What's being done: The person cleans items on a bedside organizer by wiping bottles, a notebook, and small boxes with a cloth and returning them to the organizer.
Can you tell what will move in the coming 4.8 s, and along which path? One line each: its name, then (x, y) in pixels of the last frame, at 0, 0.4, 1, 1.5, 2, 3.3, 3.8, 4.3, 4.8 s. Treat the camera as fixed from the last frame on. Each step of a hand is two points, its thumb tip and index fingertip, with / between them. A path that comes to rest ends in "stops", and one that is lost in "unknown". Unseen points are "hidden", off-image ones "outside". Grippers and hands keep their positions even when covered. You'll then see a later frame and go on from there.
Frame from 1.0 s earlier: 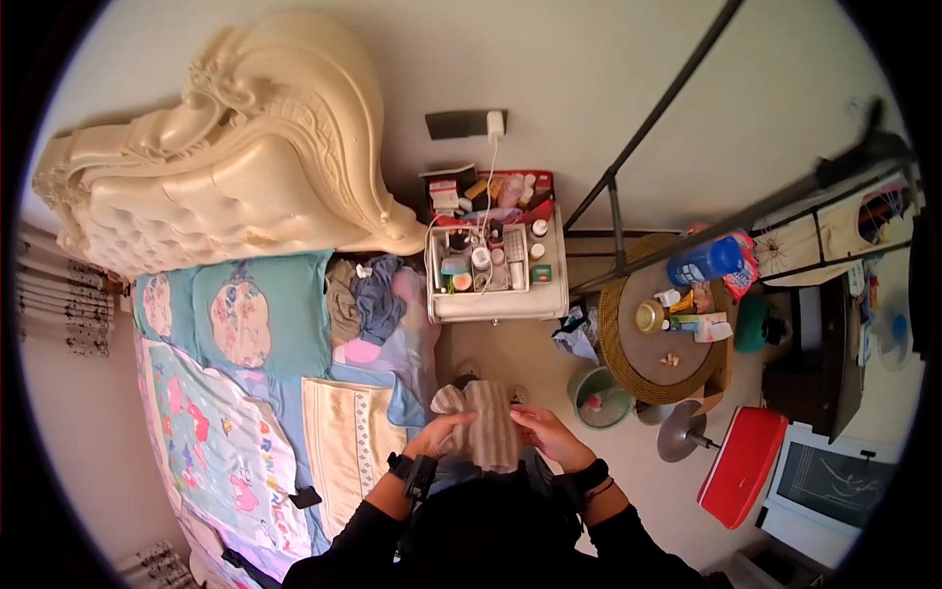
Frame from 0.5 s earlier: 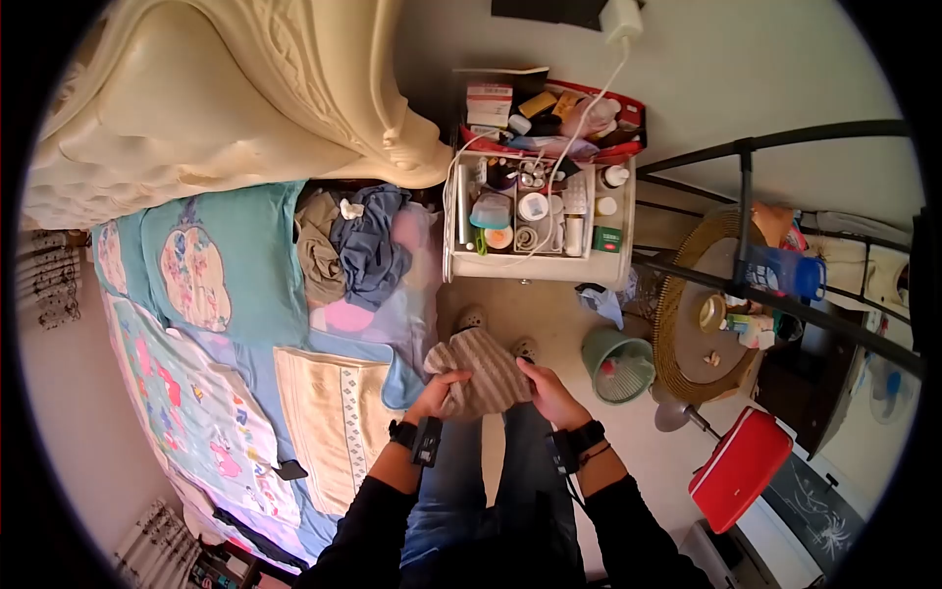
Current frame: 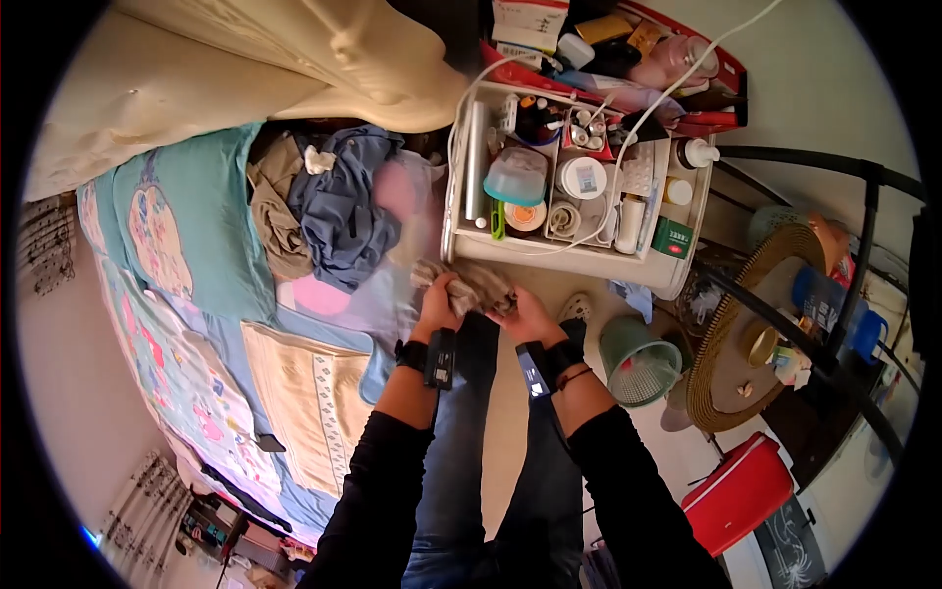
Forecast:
striped beige cloth: (468, 289) (555, 286) (502, 277) (464, 309) (396, 279) (613, 280) (652, 315) (701, 312) (722, 153)
white charging cable: (605, 214) (605, 214) (605, 214) (605, 214) (547, 277) (587, 234) stops
left hand: (464, 291)/(462, 277) (557, 279)/(563, 271) (488, 279)/(489, 281) (459, 332)/(448, 300) (421, 314)/(389, 298) (647, 300)/(631, 273) (654, 338)/(654, 308) (681, 343)/(681, 326) (611, 305)/(620, 296)
right hand: (506, 283)/(490, 279) (593, 285)/(583, 277) (561, 275)/(552, 265) (559, 293)/(570, 270) (552, 278)/(532, 271) (679, 323)/(665, 312) (669, 366)/(689, 330) (697, 335)/(711, 320) (711, 178)/(728, 145)

